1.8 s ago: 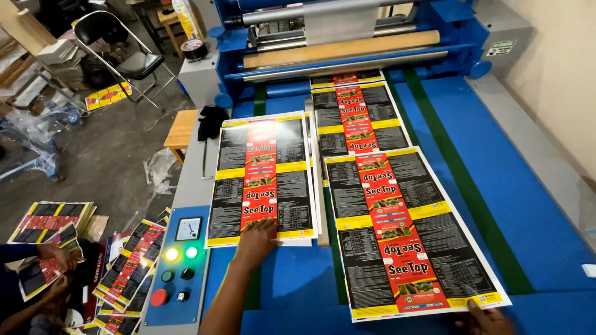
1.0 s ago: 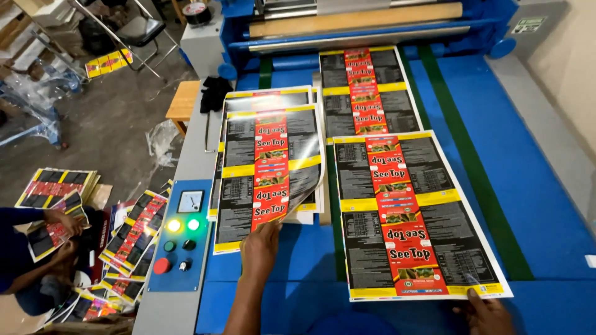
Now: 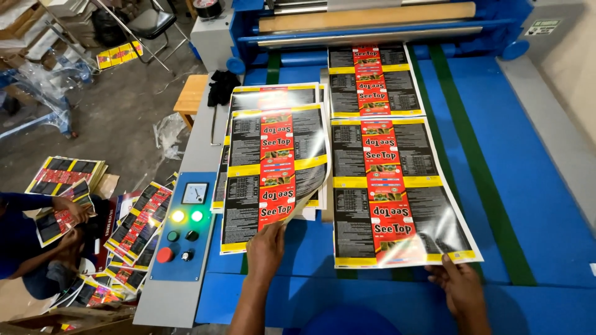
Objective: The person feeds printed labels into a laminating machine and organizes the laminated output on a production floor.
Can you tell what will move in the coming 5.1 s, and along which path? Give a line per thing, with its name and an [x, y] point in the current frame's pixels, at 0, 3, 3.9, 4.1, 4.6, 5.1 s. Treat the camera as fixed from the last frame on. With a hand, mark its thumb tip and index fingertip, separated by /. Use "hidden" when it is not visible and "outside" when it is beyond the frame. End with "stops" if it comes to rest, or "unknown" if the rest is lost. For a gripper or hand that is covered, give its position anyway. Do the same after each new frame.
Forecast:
printed SeeTop label sheet: [386, 183] [346, 89] stops
printed SeeTop label sheet: [277, 167] hidden [389, 205] [386, 203] [384, 188] [383, 169]
left hand: [283, 226]/[281, 224] [273, 219]/[272, 220] [281, 228]/[280, 224] [278, 229]/[277, 225] [276, 231]/[275, 225] [274, 232]/[273, 225]

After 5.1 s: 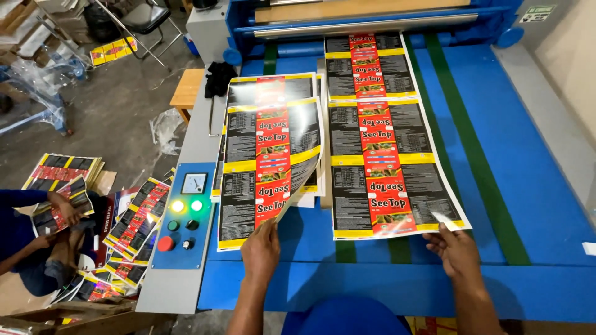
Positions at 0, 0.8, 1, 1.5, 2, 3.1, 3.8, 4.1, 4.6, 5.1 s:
printed SeeTop label sheet: [382, 160] [370, 46] stops
printed SeeTop label sheet: [273, 163] [298, 182] [295, 181] [332, 162] [389, 166] [384, 163] [396, 164] [389, 160] [387, 149] [383, 119]
printed SeeTop label sheet: hidden [267, 125] [267, 125] [267, 125] [267, 125] [267, 125] [267, 125] [270, 129] [270, 129] [267, 153]
left hand: [274, 225]/[273, 217] [341, 268]/[339, 256] [345, 272]/[343, 258] [321, 244]/[319, 234] [317, 229]/[311, 217] [322, 219]/[315, 206] [295, 205]/[280, 186] [282, 199]/[280, 192] [276, 195]/[277, 193] [266, 189]/[269, 186]
right hand: [443, 226]/[437, 224] [360, 248]/[358, 245] [373, 249]/[372, 245] [436, 246]/[433, 244] [494, 274]/[498, 262] [473, 276]/[474, 265] [469, 274]/[468, 266] [457, 265]/[456, 259] [444, 232]/[444, 228] [453, 248]/[454, 239]

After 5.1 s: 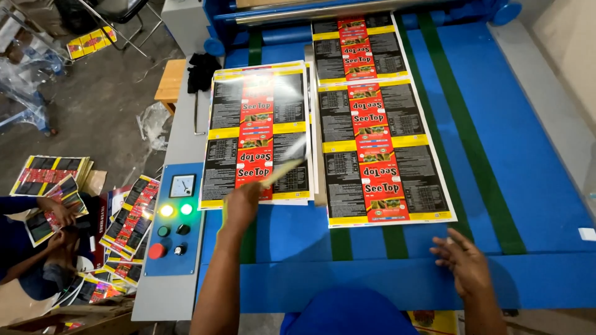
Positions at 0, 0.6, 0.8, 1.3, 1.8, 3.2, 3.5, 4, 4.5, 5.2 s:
printed SeeTop label sheet: [256, 154] [288, 170] [293, 174] [341, 171] [387, 171] [392, 181] [385, 180] [375, 166] [358, 82] [358, 82]
printed SeeTop label sheet: hidden [249, 119] [249, 119] [249, 119] [249, 119] [262, 131] [259, 132] [253, 132] [253, 131] [285, 174]
left hand: [258, 190]/[260, 187] [327, 250]/[328, 240] [336, 256]/[335, 245] [286, 208]/[284, 198] [289, 209]/[272, 181] [277, 206]/[275, 198] [277, 206]/[275, 198] [275, 206]/[273, 199] [271, 205]/[270, 198] [344, 255]/[341, 240]
right hand: [449, 240]/[450, 231] [350, 238]/[345, 232] [361, 237]/[357, 233] [425, 236]/[421, 236] [470, 254]/[464, 250] [471, 267]/[467, 262] [463, 266]/[458, 261] [450, 243]/[445, 242] [446, 240]/[445, 235] [365, 235]/[361, 232]

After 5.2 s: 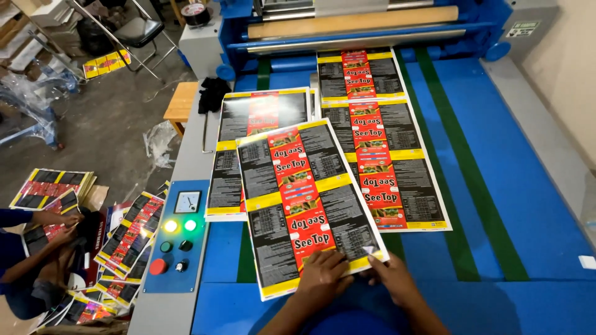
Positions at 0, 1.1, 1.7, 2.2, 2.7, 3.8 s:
printed SeeTop label sheet: [300, 193] [385, 202] [390, 209] [391, 207] [392, 206] [380, 187]
printed SeeTop label sheet: [261, 128] [261, 128] [266, 147] [275, 166] [281, 164] [286, 167]
left hand: [349, 277]/[346, 262] [283, 229]/[267, 207] [263, 206]/[259, 208] [282, 231]/[278, 235] [280, 227]/[279, 224] [281, 228]/[278, 226]
right hand: [369, 258]/[365, 255] [476, 289]/[469, 283] [472, 293]/[468, 287] [479, 294]/[473, 290] [481, 296]/[474, 288] [452, 261]/[448, 259]

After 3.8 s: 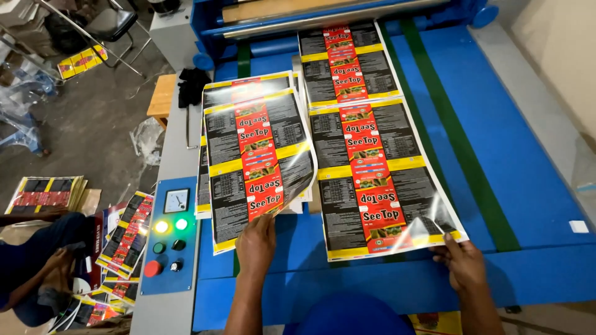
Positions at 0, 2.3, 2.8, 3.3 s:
printed SeeTop label sheet: [371, 168] hidden hidden [335, 78]
printed SeeTop label sheet: [261, 161] hidden hidden [387, 166]
printed SeeTop label sheet: hidden [249, 129] [250, 142] [242, 136]
left hand: [272, 219]/[269, 217] [288, 193]/[284, 189] [290, 196]/[284, 186] [266, 197]/[263, 186]

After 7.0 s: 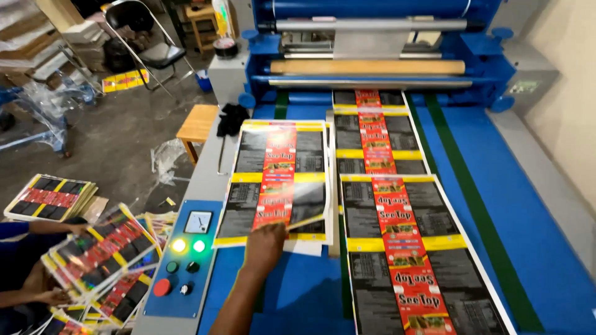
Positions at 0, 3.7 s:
printed SeeTop label sheet: [404, 244] [376, 131]
left hand: [285, 234]/[282, 234] [313, 235]/[313, 230]

